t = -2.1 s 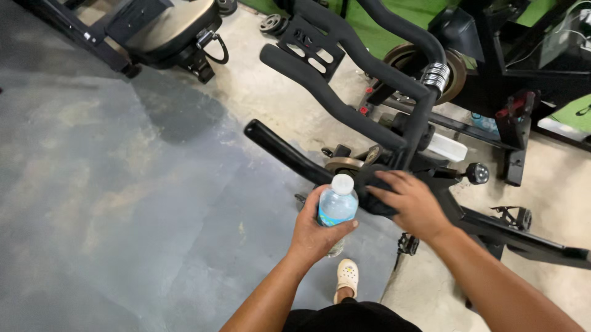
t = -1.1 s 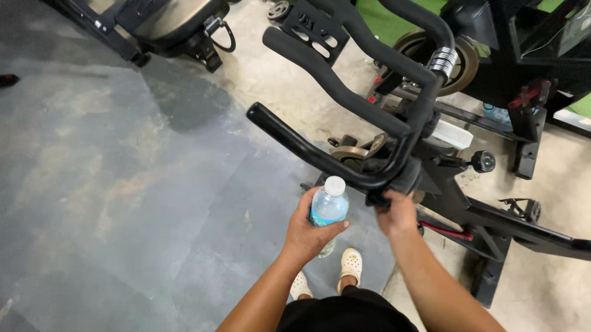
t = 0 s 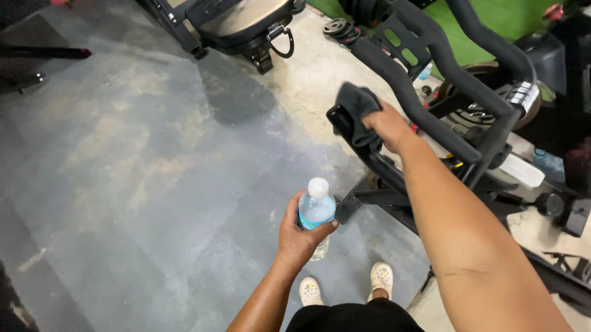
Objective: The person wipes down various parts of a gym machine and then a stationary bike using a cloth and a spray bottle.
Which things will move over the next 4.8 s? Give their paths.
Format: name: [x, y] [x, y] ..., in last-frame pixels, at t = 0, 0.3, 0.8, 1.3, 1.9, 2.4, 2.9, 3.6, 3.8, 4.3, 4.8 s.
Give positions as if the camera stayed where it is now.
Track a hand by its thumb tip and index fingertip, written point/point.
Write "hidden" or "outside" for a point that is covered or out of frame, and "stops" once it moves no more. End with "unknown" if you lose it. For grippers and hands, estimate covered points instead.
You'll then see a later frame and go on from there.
clear plastic bottle with blue label: [317, 217] [321, 205] [291, 207] [302, 185] [352, 191] [351, 189] [376, 190] [377, 186] [369, 177] [374, 188] [380, 167]
dark gray cloth: [356, 114] [373, 169] [274, 128] [339, 188] [354, 125] [420, 214] [418, 213] [425, 184] [403, 191] [448, 142] [431, 182]
left hand: [336, 226]/[312, 193] [339, 210]/[313, 181] [310, 206]/[279, 189] [317, 185]/[292, 164] [374, 190]/[354, 164] [373, 188]/[361, 164] [397, 194]/[387, 172] [401, 189]/[389, 172] [392, 178]/[383, 162] [399, 187]/[384, 168] [402, 171]/[389, 151]
right hand: [362, 124]/[359, 101] [381, 176]/[371, 170] [298, 138]/[269, 124] [360, 209]/[335, 205] [357, 155]/[346, 135] [446, 227]/[413, 211] [435, 247]/[409, 213] [421, 209]/[418, 184] [395, 221]/[386, 193] [457, 169]/[442, 148] [442, 208]/[421, 190]

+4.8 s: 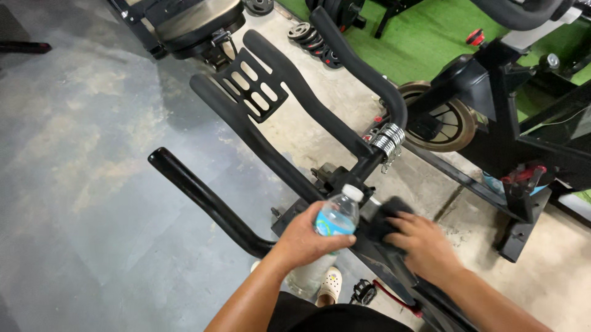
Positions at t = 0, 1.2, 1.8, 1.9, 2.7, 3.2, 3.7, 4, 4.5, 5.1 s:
clear plastic bottle with blue label: [329, 234] [414, 268] [411, 265] [403, 259] [382, 270] [375, 258] [349, 268] [313, 238] [290, 228] [274, 200]
dark gray cloth: [389, 224] [445, 263] [458, 255] [444, 237] [411, 241] [412, 198] [325, 155] [343, 160] [287, 146] [328, 163]
left hand: [350, 240]/[336, 211] [428, 285]/[405, 257] [427, 281]/[404, 259] [418, 280]/[398, 251] [390, 288]/[383, 252] [401, 262]/[379, 229] [373, 262]/[349, 235] [335, 228]/[313, 204] [310, 215]/[288, 199] [296, 202]/[276, 183]
right hand: [405, 251]/[381, 236] [456, 279]/[448, 252] [464, 265]/[462, 237] [452, 257]/[451, 229] [409, 274]/[402, 251] [417, 217]/[414, 190] [339, 172]/[316, 159] [347, 182]/[341, 173] [314, 164]/[282, 155] [341, 165]/[329, 150]

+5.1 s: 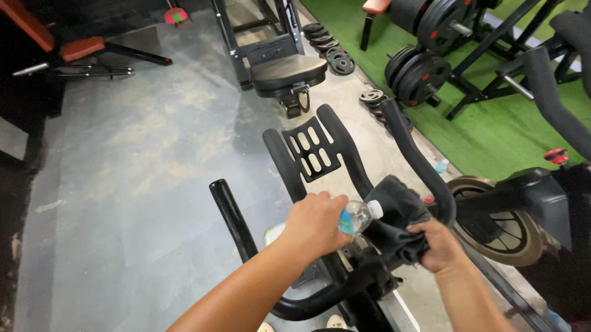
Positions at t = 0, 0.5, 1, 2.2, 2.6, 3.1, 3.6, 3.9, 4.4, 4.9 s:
clear plastic bottle with blue label: [332, 225] [318, 215] [309, 216] [317, 217] [320, 220] [323, 225] [325, 227] [326, 223] [322, 223] [309, 229]
dark gray cloth: [397, 219] [382, 214] [336, 145] [362, 186] [340, 178] [330, 167] [352, 190] [337, 178] [375, 200] [291, 129]
left hand: [352, 238]/[341, 211] [331, 217]/[335, 205] [330, 216]/[306, 203] [331, 224]/[308, 193] [333, 232]/[314, 200] [337, 238]/[316, 204] [341, 239]/[319, 203] [342, 235]/[320, 202] [337, 236]/[319, 203] [325, 235]/[299, 208]
right hand: [409, 227]/[404, 206] [389, 226]/[387, 201] [348, 170]/[335, 142] [369, 191]/[359, 170] [339, 185]/[337, 173] [334, 178]/[336, 164] [373, 203]/[351, 175] [340, 197]/[325, 184] [388, 209]/[370, 184] [303, 152]/[286, 132]

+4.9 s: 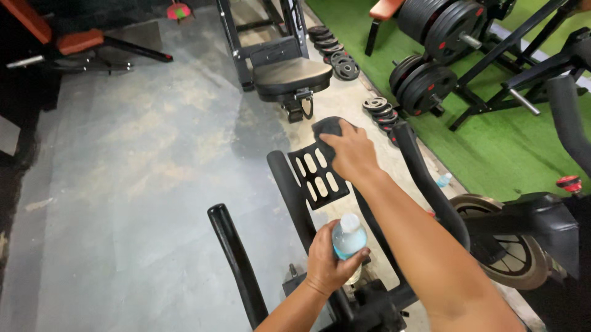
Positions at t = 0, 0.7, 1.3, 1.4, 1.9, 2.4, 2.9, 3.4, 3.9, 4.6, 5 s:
clear plastic bottle with blue label: [349, 244] [336, 241] [323, 251] [326, 254] [407, 331] outside outside outside outside outside [389, 316]
dark gray cloth: [328, 135] [328, 156] [350, 188] [354, 192] outside outside outside outside outside outside [410, 289]
left hand: [367, 252]/[338, 221] [354, 234]/[338, 214] [339, 242]/[323, 225] [342, 245]/[326, 224] outside/[427, 311] outside outside outside outside outside/[417, 324] [400, 327]/[393, 311]
right hand: [340, 160]/[322, 138] [343, 183]/[328, 148] [361, 197]/[347, 187] [373, 199]/[360, 192] outside outside/[470, 331] outside outside outside outside [409, 300]/[419, 294]

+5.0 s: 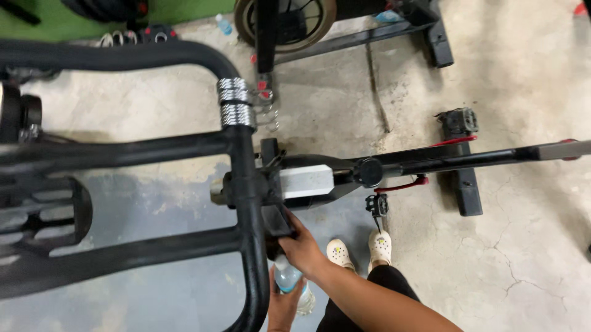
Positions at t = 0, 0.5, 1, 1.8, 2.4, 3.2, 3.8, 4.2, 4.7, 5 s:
clear plastic bottle with blue label: [290, 279] [336, 252] [351, 230] [383, 211] [391, 219] [398, 199] [360, 202] [356, 202] [374, 202] [386, 211]
dark gray cloth: [276, 226] [354, 177] [371, 174] [346, 166] [355, 177] [427, 172] [346, 170] [362, 165] [383, 165] [428, 164]
left hand: [303, 275]/[289, 260] [351, 255]/[329, 234] [365, 229]/[354, 225] [392, 205]/[374, 200] [401, 214]/[373, 207] [414, 204]/[392, 188] [374, 203]/[354, 190] [369, 202]/[351, 190] [388, 205]/[369, 190] [402, 214]/[380, 199]
right hand: [285, 237]/[285, 214] [356, 206]/[355, 174] [373, 191]/[371, 169] [359, 181]/[344, 164] [378, 185]/[357, 182] [434, 187]/[419, 174] [355, 175]/[347, 166] [370, 171]/[361, 166] [396, 174]/[384, 168] [427, 170]/[426, 167]

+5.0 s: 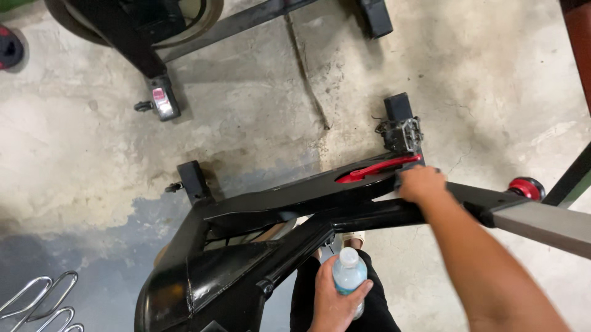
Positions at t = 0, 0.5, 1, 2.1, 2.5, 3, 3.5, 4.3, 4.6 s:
clear plastic bottle with blue label: [350, 278] outside outside [344, 313] outside outside outside outside outside
dark gray cloth: [406, 177] [355, 250] [354, 311] hidden hidden outside outside outside outside
left hand: [372, 285]/[342, 256] outside/[316, 307] outside [354, 330]/[349, 301] [394, 330]/[386, 300] outside outside outside outside
right hand: [405, 188]/[403, 181] [363, 281]/[348, 266] outside/[355, 322] [437, 273]/[431, 258] [428, 247]/[424, 233] outside outside outside outside

